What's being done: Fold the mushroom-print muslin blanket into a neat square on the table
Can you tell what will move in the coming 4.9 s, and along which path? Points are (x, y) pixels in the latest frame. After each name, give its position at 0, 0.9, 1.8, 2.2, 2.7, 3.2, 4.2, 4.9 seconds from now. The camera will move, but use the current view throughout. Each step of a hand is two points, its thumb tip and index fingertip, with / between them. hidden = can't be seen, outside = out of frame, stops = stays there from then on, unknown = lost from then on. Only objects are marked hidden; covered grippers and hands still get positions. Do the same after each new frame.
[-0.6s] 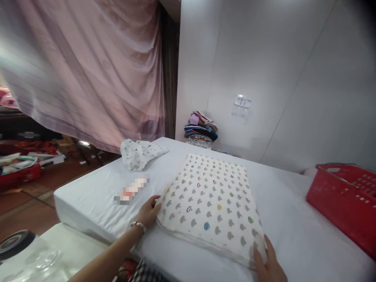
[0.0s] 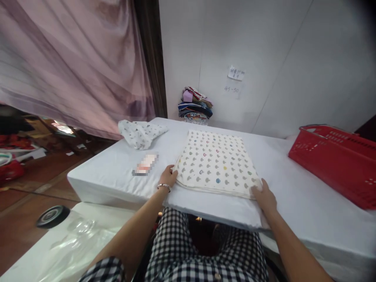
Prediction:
left hand: (175, 171)/(174, 167) (174, 174)/(172, 169) (170, 188)/(168, 178) (173, 186)/(171, 182) (174, 167)/(177, 167) (177, 164)/(179, 166) stops
right hand: (254, 186)/(262, 180) (263, 187)/(268, 183) (208, 191)/(208, 179) (197, 183)/(197, 173) (180, 161)/(182, 164) stops

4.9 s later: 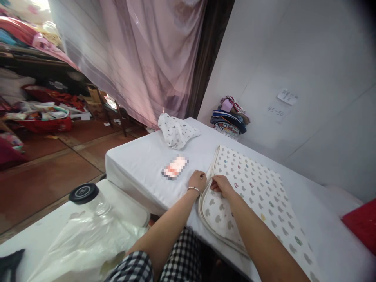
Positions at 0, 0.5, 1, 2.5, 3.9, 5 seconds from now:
mushroom-print muslin blanket: (251, 197) (251, 196) (249, 194) (247, 191) (242, 193) (235, 184)
left hand: (205, 176)/(206, 177) (205, 179)/(206, 175) (207, 180)/(209, 173) (209, 177)/(209, 178) (211, 181)/(211, 180) (213, 186)/(213, 184)
right hand: (211, 178)/(211, 180) (214, 178)/(214, 180) (214, 179)/(214, 180) (213, 178)/(214, 178) (220, 165)/(219, 166) (224, 143)/(224, 144)

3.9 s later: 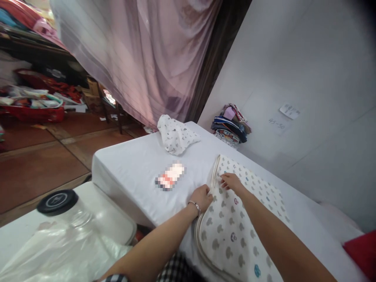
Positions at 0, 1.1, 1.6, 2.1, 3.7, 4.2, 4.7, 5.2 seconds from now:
mushroom-print muslin blanket: (244, 213) (235, 200) (233, 198) (234, 197) (233, 192) (234, 195) (231, 192) (230, 195)
right hand: (220, 177)/(220, 178) (225, 152)/(225, 153) (223, 156)/(221, 156) (221, 155)/(223, 156) unknown

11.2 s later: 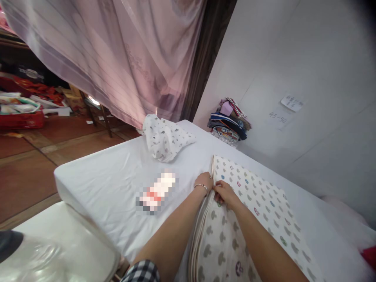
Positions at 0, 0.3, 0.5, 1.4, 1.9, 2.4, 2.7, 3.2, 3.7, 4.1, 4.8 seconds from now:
mushroom-print muslin blanket: (251, 218) (243, 218) (239, 216) (239, 212) (237, 212) (237, 212) (235, 212) (235, 210) (233, 210) (232, 210) (237, 210)
right hand: (213, 188)/(214, 187) (213, 172)/(215, 174) (213, 173)/(214, 174) (213, 164)/(212, 162) (211, 163)/(214, 157) (214, 157)/(214, 157) (211, 157)/(211, 158) (216, 151)/(216, 152) (215, 156)/(214, 156) (216, 155)/(214, 154) (213, 159)/(215, 155)

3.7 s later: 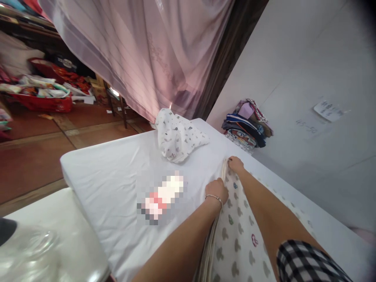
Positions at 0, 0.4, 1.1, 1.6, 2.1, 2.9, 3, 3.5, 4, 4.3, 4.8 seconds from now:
mushroom-print muslin blanket: (247, 232) (247, 232) (252, 233) (258, 238) (283, 269) outside outside outside outside outside outside
left hand: (223, 188)/(220, 185) (224, 188)/(220, 185) (221, 187)/(219, 184) (221, 186)/(219, 184) (224, 186)/(220, 186) (217, 260)/(203, 250) (222, 269)/(204, 249) (208, 260)/(202, 244) (219, 220)/(210, 218) (219, 224)/(210, 221) (214, 226)/(207, 224)
right hand: (230, 162)/(228, 161) (231, 160)/(229, 160) (227, 165)/(229, 161) (227, 178)/(228, 171) outside/(247, 275) outside outside outside outside outside outside

